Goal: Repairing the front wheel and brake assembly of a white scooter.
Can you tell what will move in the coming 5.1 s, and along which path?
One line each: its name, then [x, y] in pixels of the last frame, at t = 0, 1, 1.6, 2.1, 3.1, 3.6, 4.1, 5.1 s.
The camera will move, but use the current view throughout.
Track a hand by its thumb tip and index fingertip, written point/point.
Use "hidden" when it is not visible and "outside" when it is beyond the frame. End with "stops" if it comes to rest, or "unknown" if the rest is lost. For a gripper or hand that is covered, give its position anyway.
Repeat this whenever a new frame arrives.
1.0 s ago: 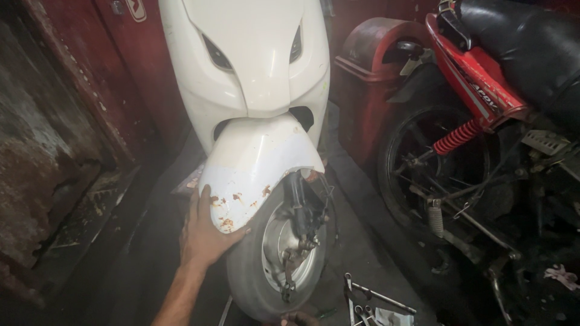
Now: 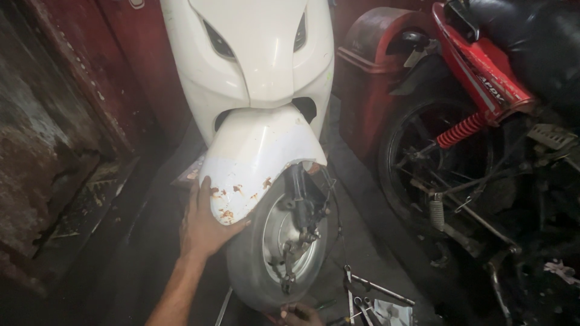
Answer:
scooter front wheel with silver rim: [277, 242] [276, 237] [285, 217] [281, 214] [276, 240] [277, 242] [266, 239] [302, 199]
white rust-spotted front fender: [258, 159] [253, 156] [254, 142] [252, 146] [252, 161] [257, 159] [243, 154] [265, 157]
left hand: [246, 223]/[203, 177] [244, 220]/[198, 175] [253, 207]/[207, 165] [257, 204]/[209, 162] [253, 222]/[207, 177] [256, 221]/[212, 174] [269, 213]/[222, 168] [277, 208]/[250, 160]
right hand: [285, 312]/[283, 310] [286, 307]/[285, 304] [241, 263]/[267, 231] [256, 187]/[278, 168] [277, 291]/[282, 275] unknown

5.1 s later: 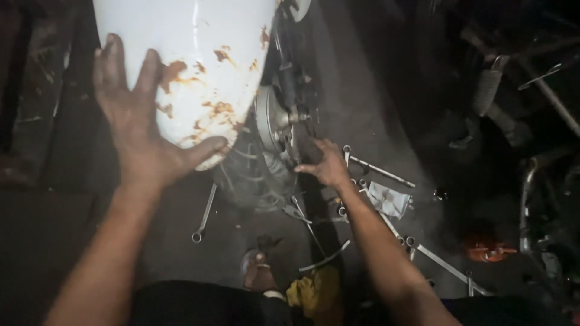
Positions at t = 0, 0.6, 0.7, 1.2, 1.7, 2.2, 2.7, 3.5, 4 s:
scooter front wheel with silver rim: [258, 127] [244, 147] [245, 145] [278, 114] [322, 91] [289, 108] [284, 111] [296, 116] [268, 140]
white rust-spotted front fender: [190, 50] [209, 55] [212, 58] [197, 79] [183, 89] [151, 90] [142, 94] [177, 97] [196, 99]
thin black brake cable: [317, 122] [317, 122] [317, 122] [317, 122] [353, 104] [389, 81] [381, 72] [386, 120] [375, 177]
left hand: [221, 134]/[152, 55] [221, 130]/[166, 57] [235, 138]/[202, 67] [234, 144]/[227, 83] [230, 128]/[203, 83] [154, 116]/[176, 112] [138, 122]/[168, 115] [223, 137]/[185, 98] [342, 181]/[339, 179]
right hand: [297, 171]/[315, 137] [340, 129]/[348, 138] [341, 120]/[349, 128] [355, 133]/[351, 137] [335, 139]/[338, 141] [359, 119]/[366, 120] [346, 114]/[352, 108] [348, 125]/[342, 133] [361, 119]/[349, 128]

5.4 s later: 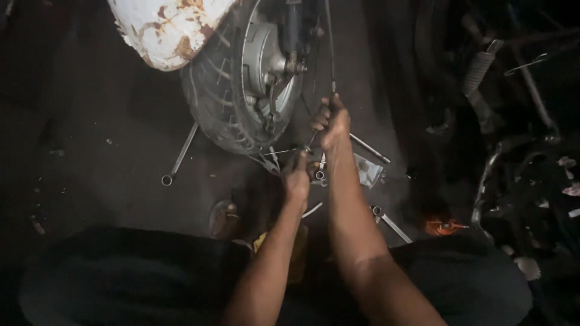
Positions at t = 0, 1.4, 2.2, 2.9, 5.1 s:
scooter front wheel with silver rim: [245, 72] [245, 72] [245, 72] [311, 28] hidden
white rust-spotted front fender: [170, 23] [170, 23] [170, 23] outside hidden
thin black brake cable: [333, 92] [329, 97] [342, 80] [323, 93] [347, 44]
left hand: [301, 150]/[308, 160] [301, 155]/[308, 162] [312, 143]/[314, 148] [281, 19]/[284, 12] unknown
right hand: [339, 93]/[327, 100] [333, 98]/[323, 104] [344, 86]/[334, 92] [325, 94]/[316, 92] [350, 47]/[338, 50]

